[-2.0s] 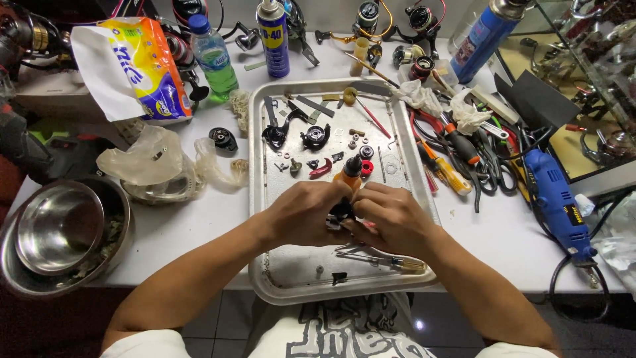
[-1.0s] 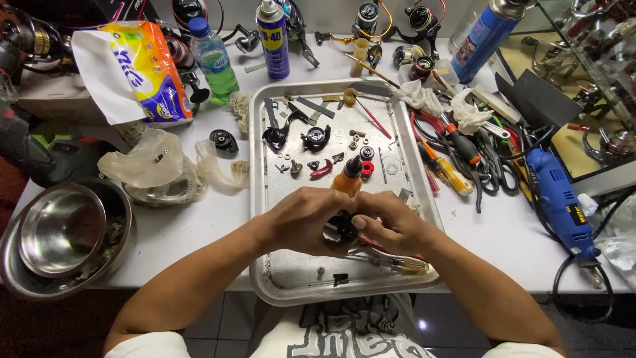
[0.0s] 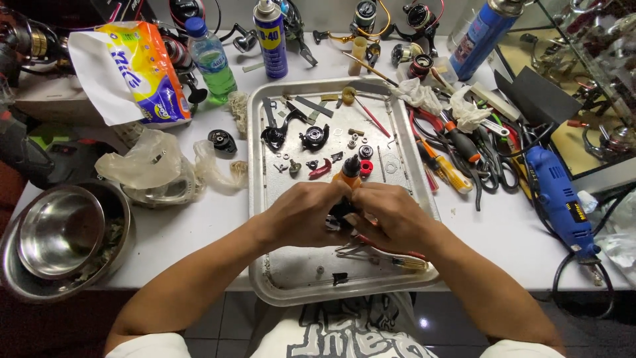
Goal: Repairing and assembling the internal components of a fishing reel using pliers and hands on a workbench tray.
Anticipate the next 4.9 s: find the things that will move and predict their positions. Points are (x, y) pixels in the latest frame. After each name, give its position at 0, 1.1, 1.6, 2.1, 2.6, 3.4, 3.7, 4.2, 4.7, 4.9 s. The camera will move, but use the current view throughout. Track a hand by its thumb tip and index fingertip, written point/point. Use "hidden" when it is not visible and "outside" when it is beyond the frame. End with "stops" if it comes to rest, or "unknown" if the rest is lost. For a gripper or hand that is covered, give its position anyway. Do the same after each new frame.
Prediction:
black fishing reel part: (341, 212) (337, 219) (338, 210) (337, 221) (339, 216) (339, 230) (339, 215) (338, 220) stops
left hand: (354, 233)/(352, 198) (353, 240)/(349, 204) (357, 235)/(349, 197) (347, 234)/(349, 206) (350, 235)/(352, 204) (347, 243)/(351, 216) (351, 235)/(350, 202) stops
right hand: (347, 216)/(352, 212) (349, 223)/(352, 223) (345, 219)/(359, 221) (350, 216)/(347, 218) (343, 223)/(355, 221) (351, 226)/(343, 232) (345, 216)/(345, 212) (350, 216)/(349, 220) (354, 212)/(346, 214) (352, 212)/(348, 213)

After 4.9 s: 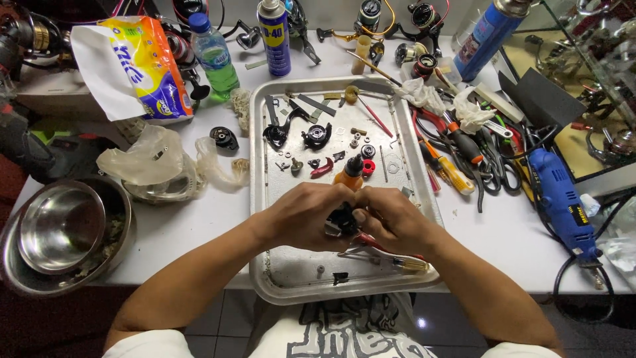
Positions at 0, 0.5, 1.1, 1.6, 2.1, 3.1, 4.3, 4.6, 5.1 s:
right hand: (355, 212)/(351, 213) (349, 220)/(353, 217) (347, 218)/(356, 219) (351, 222)/(355, 215) (360, 212)/(347, 221) (344, 221)/(356, 219) (355, 215)/(349, 221) stops

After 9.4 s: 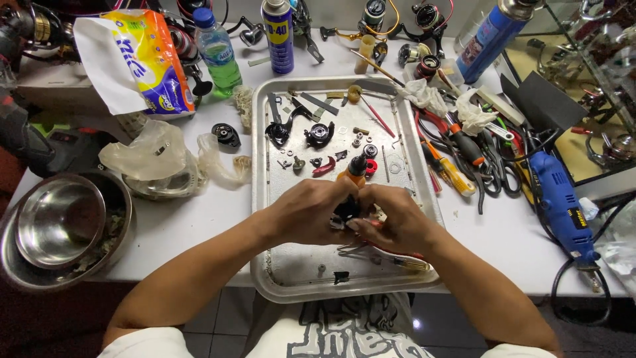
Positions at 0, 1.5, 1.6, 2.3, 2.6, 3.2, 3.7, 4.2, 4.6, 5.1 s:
black fishing reel part: (346, 211) (346, 210) (345, 209) (340, 199) (343, 202) (341, 226) (340, 215) (340, 226) (345, 214) (341, 218)
left hand: (358, 236)/(357, 197) (359, 235)/(358, 195) (360, 234)/(357, 194) (359, 232)/(357, 193) (351, 214)/(359, 197) (357, 213)/(363, 235) (362, 182)/(361, 201) (358, 191)/(365, 219) (358, 184)/(373, 214) (355, 183)/(360, 205)
right hand: (355, 221)/(357, 210) (352, 223)/(359, 211) (352, 220)/(361, 214) (369, 204)/(363, 194) (363, 214)/(361, 195) (357, 222)/(351, 210) (357, 214)/(354, 204) (362, 212)/(348, 211) (355, 211)/(353, 204) (357, 208)/(345, 203)

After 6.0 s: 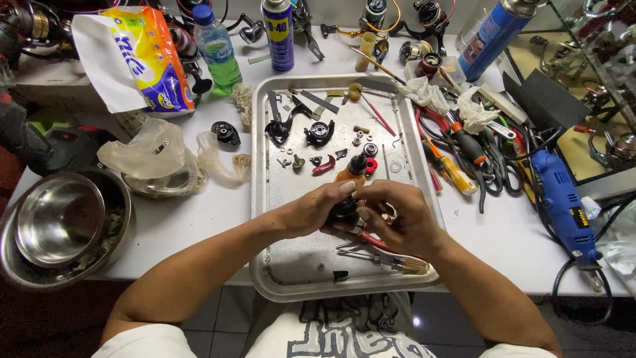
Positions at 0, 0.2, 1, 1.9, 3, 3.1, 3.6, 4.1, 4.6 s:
black fishing reel part: (345, 211) (346, 208) (343, 210) (346, 214) (315, 172) (301, 159) (269, 138) (272, 148) (281, 152)
orange oil bottle with black nozzle: (352, 175) (352, 175) (352, 175) (352, 175) (352, 175) (352, 175) (338, 148) (321, 17) (328, 46)
left hand: (357, 182)/(366, 211) (353, 184)/(359, 202) (345, 177)/(368, 202) (352, 181)/(368, 199) (284, 150)/(326, 145) (262, 133)/(309, 132) (237, 106)/(276, 110) (250, 119)/(288, 133) (261, 128)/(293, 138)
right hand: (360, 209)/(353, 197) (357, 209)/(353, 202) (357, 208)/(351, 201) (363, 208)/(354, 208) (375, 192)/(390, 150) (362, 188)/(380, 139) (347, 159)/(352, 148) (313, 12)/(323, 8) (328, 34)/(351, 11)

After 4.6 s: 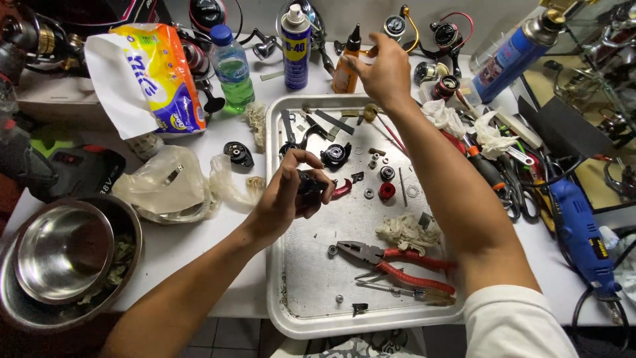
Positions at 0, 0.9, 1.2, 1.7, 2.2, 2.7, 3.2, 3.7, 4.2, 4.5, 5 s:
black fishing reel part: (308, 191) (324, 189) (342, 202) (356, 221) (428, 227) (339, 171) (328, 170) (328, 183) (337, 192) (332, 187) (330, 186)
crumpled white tissue: (491, 135) (519, 106) (493, 116) (463, 149) (468, 152) (444, 166) (430, 185) (474, 165) (441, 124) hidden hidden
left hand: (291, 169)/(318, 172) (305, 161)/(333, 172) (328, 167)/(356, 177) (373, 239)/(368, 206) (442, 261)/(452, 212) (352, 182)/(349, 153) (337, 181)/(335, 148) (326, 181)/(339, 158) (329, 178)/(351, 168) (324, 176)/(345, 167) (322, 174)/(344, 165)
right hand: (347, 58)/(371, 35) (513, 116)/(529, 139) (482, 130)/(482, 143) (469, 141)/(476, 159) (479, 140)/(478, 146) (463, 153)/(459, 161) (447, 176)/(443, 178) (488, 151)/(486, 162) (437, 128)/(438, 122) (405, 113)/(403, 105) (408, 107)/(406, 105)

